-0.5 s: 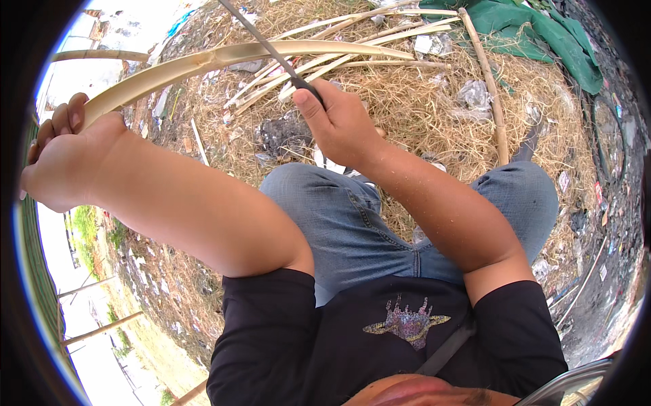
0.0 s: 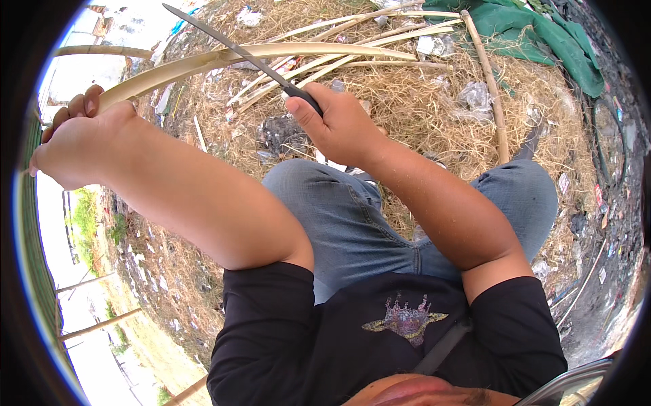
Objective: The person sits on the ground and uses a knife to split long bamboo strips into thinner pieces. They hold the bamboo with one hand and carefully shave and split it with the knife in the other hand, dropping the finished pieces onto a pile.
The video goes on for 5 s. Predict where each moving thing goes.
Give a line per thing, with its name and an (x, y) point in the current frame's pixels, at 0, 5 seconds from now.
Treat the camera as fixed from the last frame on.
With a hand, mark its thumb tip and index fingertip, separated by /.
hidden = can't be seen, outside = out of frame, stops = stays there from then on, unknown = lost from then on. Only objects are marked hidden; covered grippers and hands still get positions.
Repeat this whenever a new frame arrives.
long knife with black handle: (252, 59) (358, 75)
right hand: (294, 101)/(311, 114) (374, 114)/(370, 128)

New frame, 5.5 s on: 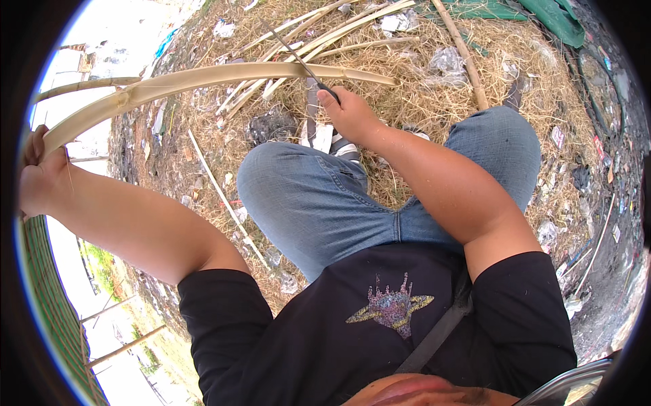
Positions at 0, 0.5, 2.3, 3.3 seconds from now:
long wide bamboo strip: hidden (200, 70) hidden outside
long knife with black handle: (300, 61) (311, 64) hidden (569, 7)
right hand: (321, 91)/(329, 108) (320, 83)/(326, 104) outside unknown

